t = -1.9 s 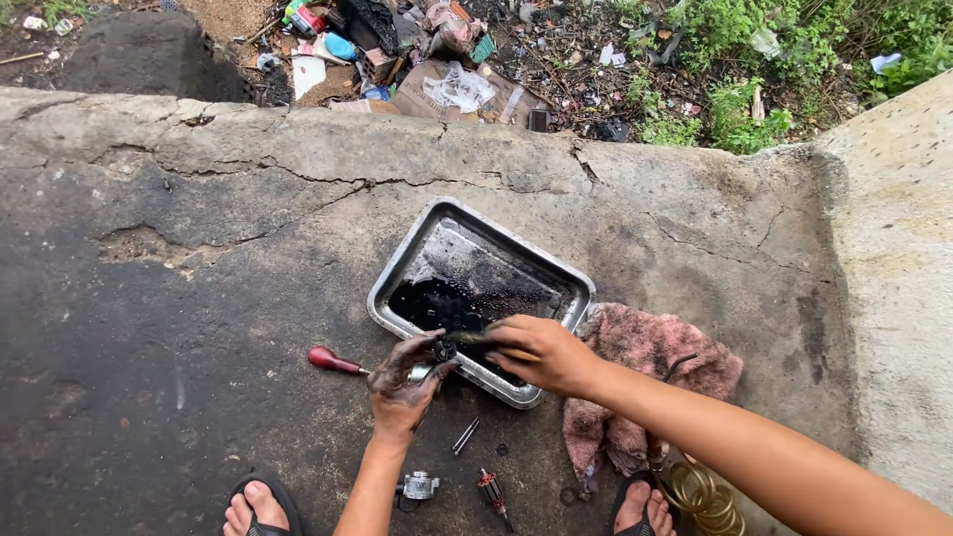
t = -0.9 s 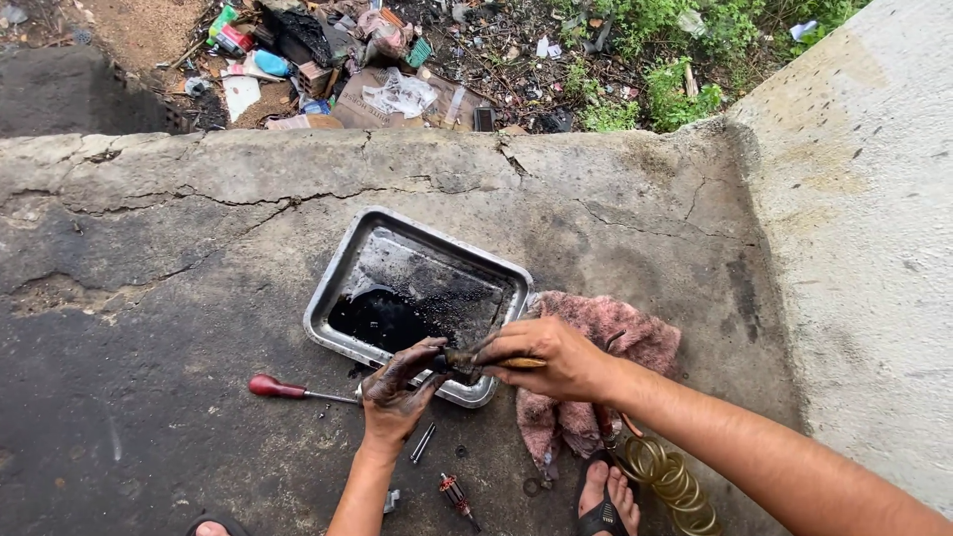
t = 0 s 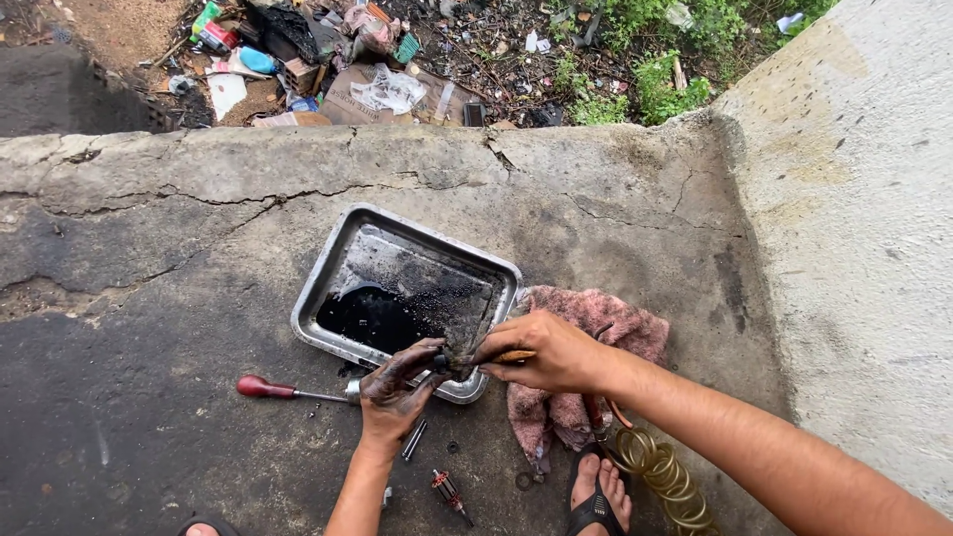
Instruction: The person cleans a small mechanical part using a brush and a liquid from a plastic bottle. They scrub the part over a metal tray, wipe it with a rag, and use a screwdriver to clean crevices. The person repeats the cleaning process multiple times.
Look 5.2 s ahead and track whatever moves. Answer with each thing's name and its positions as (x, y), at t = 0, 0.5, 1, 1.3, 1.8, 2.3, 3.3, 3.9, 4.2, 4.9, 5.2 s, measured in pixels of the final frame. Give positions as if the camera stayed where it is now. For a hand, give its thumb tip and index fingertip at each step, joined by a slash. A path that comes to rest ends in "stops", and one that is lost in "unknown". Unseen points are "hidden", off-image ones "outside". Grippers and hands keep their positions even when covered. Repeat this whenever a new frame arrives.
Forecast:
small black mechanical part: (442, 362) (438, 358) (437, 358) (442, 361) (443, 360) (445, 361) (445, 361) (449, 365) (449, 367) (404, 365) (393, 366)
wooden-handled paintbrush: (490, 359) (480, 355) (493, 347) (484, 359) (493, 350) (495, 360) (496, 359) (497, 366) (499, 358) (428, 306) (412, 324)
left hand: (444, 377)/(432, 346) (441, 376)/(430, 345) (439, 376)/(423, 344) (440, 378)/(430, 349) (441, 381)/(428, 345) (444, 383)/(433, 347) (445, 380)/(436, 346) (447, 386)/(438, 350) (448, 390)/(439, 353) (405, 384)/(390, 348) (398, 386)/(382, 352)
right hand: (489, 372)/(478, 362) (481, 366)/(470, 354) (496, 358)/(487, 347) (482, 374)/(476, 360) (491, 364)/(482, 354) (496, 379)/(484, 362) (504, 379)/(490, 364) (498, 383)/(484, 370) (503, 377)/(491, 362) (424, 297)/(418, 299) (408, 325)/(406, 321)

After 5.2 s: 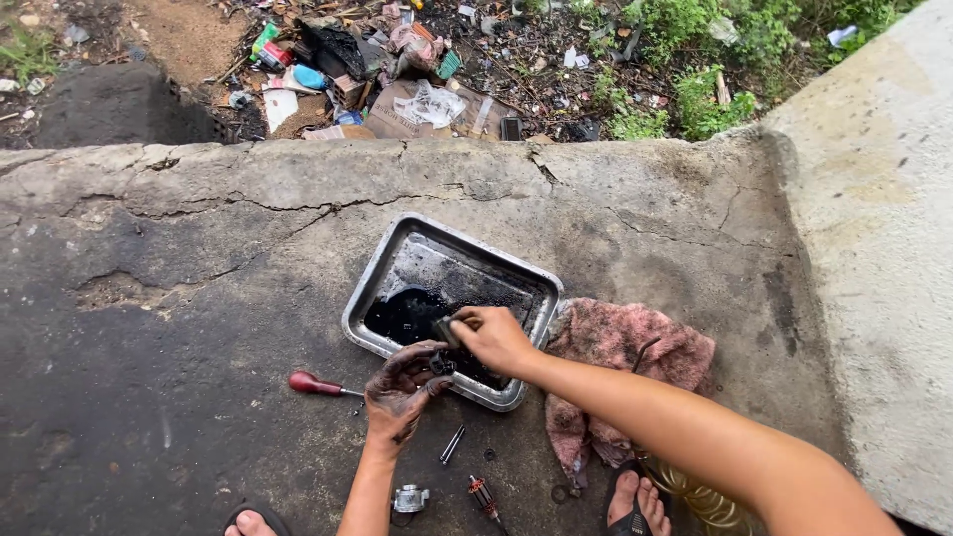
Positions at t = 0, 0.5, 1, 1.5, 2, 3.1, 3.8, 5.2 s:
small black mechanical part: (441, 363) (471, 363) (499, 372) (498, 369) (494, 369) (499, 374) (501, 378) (505, 369)
wooden-handled paintbrush: (459, 325) (552, 333) (545, 354) (545, 354) (541, 364) (545, 361) (548, 358) (543, 348)
left hand: (445, 383)/(431, 349) (451, 366)/(459, 347) (487, 375)/(492, 356) (487, 370)/(492, 354) (482, 368)/(490, 352) (486, 371)/(494, 355) (490, 367)/(500, 352) (491, 365)/(499, 349)
right hand: (455, 325)/(453, 321) (570, 321)/(555, 318) (535, 362)/(529, 346) (535, 360)/(538, 355) (534, 376)/(529, 361) (537, 372)/(535, 362) (543, 371)/(543, 361) (537, 348)/(538, 350)

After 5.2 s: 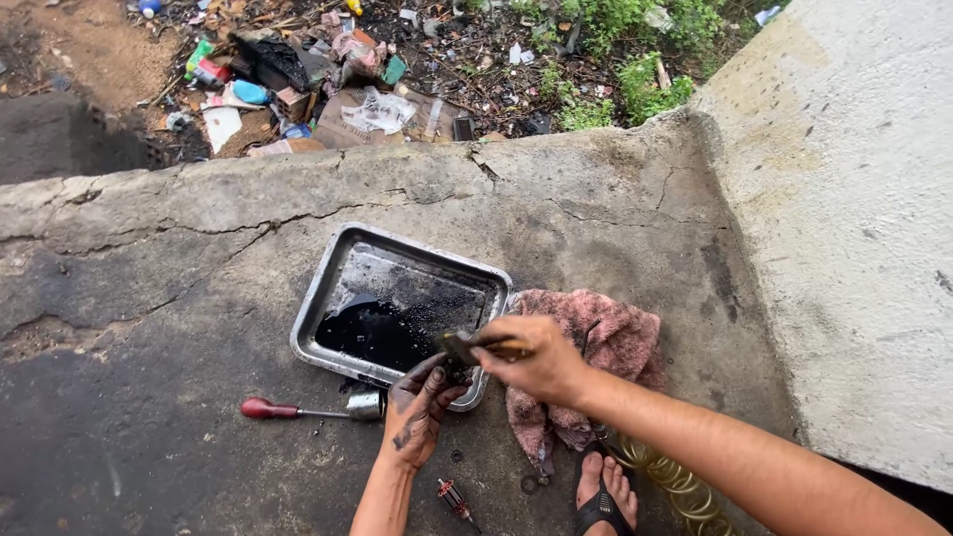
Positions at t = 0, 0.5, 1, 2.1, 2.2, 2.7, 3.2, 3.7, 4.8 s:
small black mechanical part: (454, 374) (450, 371) (456, 376) (448, 375) (451, 379) (439, 370) (442, 378) (443, 375) (374, 368)
wooden-handled paintbrush: (485, 348) (488, 354) (485, 359) (479, 359) (481, 357) (489, 352) (482, 383) (480, 377) (404, 327)
left hand: (439, 372)/(448, 355) (436, 374)/(443, 355) (444, 381)/(448, 362) (436, 377)/(443, 358) (436, 378)/(444, 359) (423, 374)/(430, 357) (427, 375)/(436, 359) (425, 375)/(434, 358) (360, 370)/(368, 352)
right hand: (479, 349)/(480, 351) (477, 361)/(482, 354) (475, 364)/(480, 362) (472, 371)/(471, 361) (478, 366)/(476, 364) (493, 371)/(481, 355) (487, 401)/(473, 387) (483, 393)/(474, 379) (397, 332)/(397, 325)

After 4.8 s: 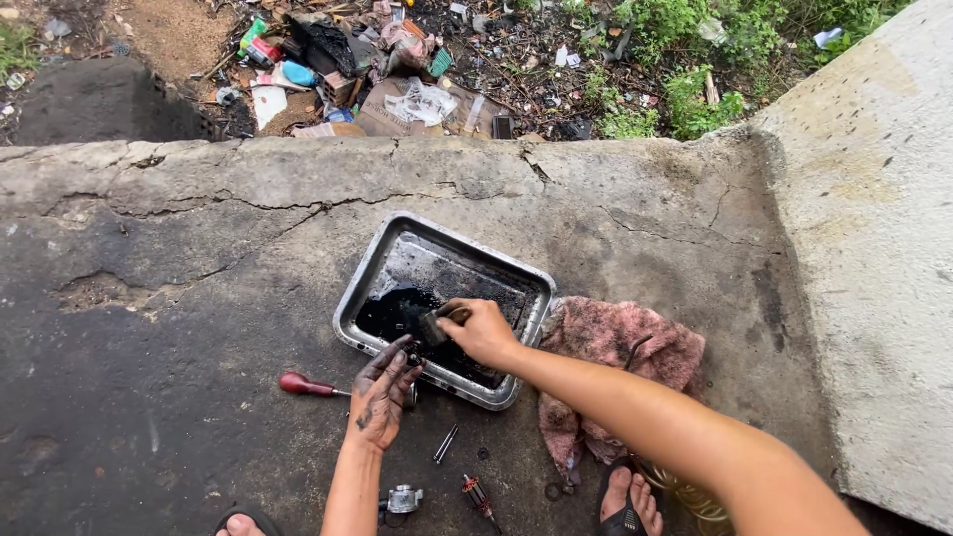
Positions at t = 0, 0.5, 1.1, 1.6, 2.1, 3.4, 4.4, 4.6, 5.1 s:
small black mechanical part: (412, 356) (446, 364) (468, 366) (465, 363) (466, 363) (465, 359) (472, 364) stops
wooden-handled paintbrush: (445, 319) (474, 343) (491, 341) (491, 349) (499, 353) (533, 333) (511, 348) stops
left hand: (400, 356)/(407, 339) (436, 364)/(442, 351) (452, 364)/(459, 348) (454, 360)/(460, 344) (458, 362)/(463, 346) (464, 376)/(453, 347) (471, 382)/(455, 349) stops
right hand: (439, 322)/(438, 316) (466, 348)/(469, 340) (482, 344)/(487, 344) (484, 357)/(487, 350) (491, 360)/(494, 352) (530, 333)/(528, 328) (500, 349)/(508, 355) (500, 347)/(506, 348) (493, 345)/(503, 348)

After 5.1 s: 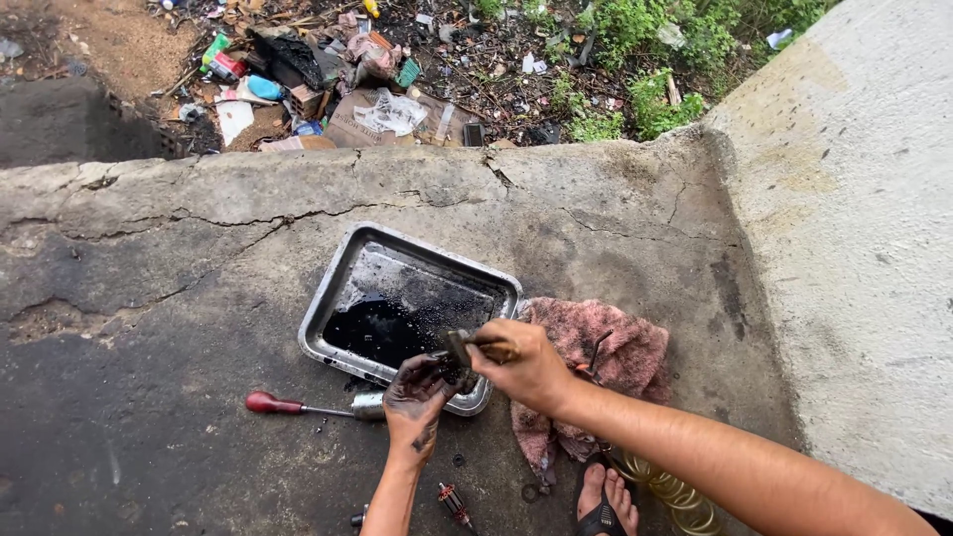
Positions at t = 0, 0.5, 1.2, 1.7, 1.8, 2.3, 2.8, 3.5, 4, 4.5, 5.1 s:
right hand: (466, 350)/(476, 353) (470, 352)/(478, 353) (468, 359)/(477, 355) (469, 360)/(473, 353) (467, 362)/(473, 357) (470, 356)/(478, 356) (469, 359)/(478, 358) (470, 364)/(478, 353) (470, 363)/(479, 362) (470, 356)/(482, 354) (481, 364)/(487, 356)

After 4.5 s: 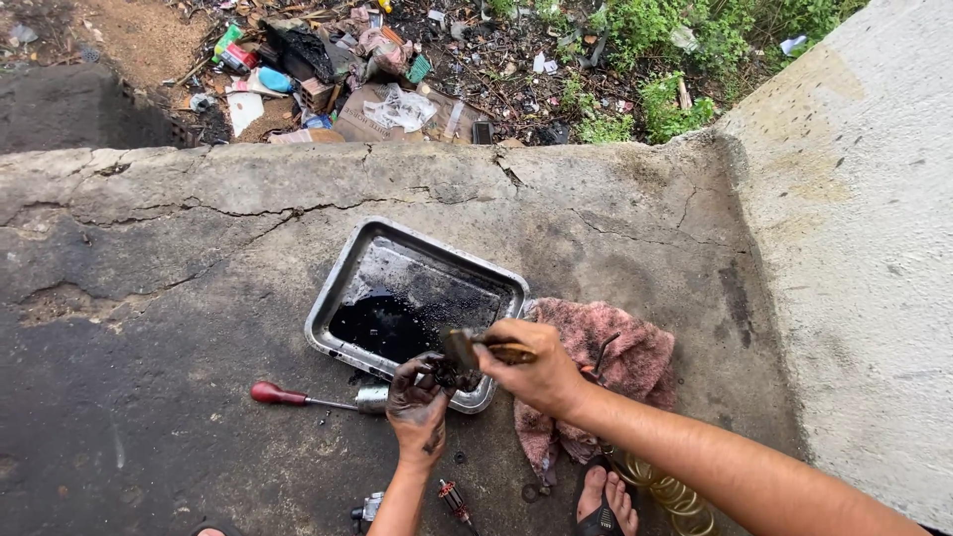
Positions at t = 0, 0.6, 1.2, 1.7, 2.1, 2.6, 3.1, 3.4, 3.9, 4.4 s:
small black mechanical part: (450, 375) (450, 374) (450, 370) (459, 370) (456, 367) (412, 343) (393, 319) (394, 331) (402, 329) (452, 353)
wooden-handled paintbrush: (487, 350) (493, 358) (495, 343) (497, 351) (500, 343) (488, 328) (483, 350) stops
grimy plastic bottle: hidden hidden hidden hidden hidden hidden outside outside (538, 464) (627, 333)
left hand: (451, 386)/(423, 365) (458, 387)/(435, 357) (460, 383)/(443, 352) (461, 386)/(454, 354) (452, 379)/(450, 350) (413, 358)/(400, 327) (375, 326)/(380, 309) (375, 336)/(381, 314) (387, 329)/(393, 317) (434, 358)/(438, 343)
right hand: (474, 352)/(486, 350) (486, 361)/(492, 352) (490, 345)/(494, 334) (488, 350)/(492, 349) (494, 345)/(498, 350) (499, 328)/(511, 309) outside outside (538, 420)/(527, 411) (607, 364)/(621, 332)

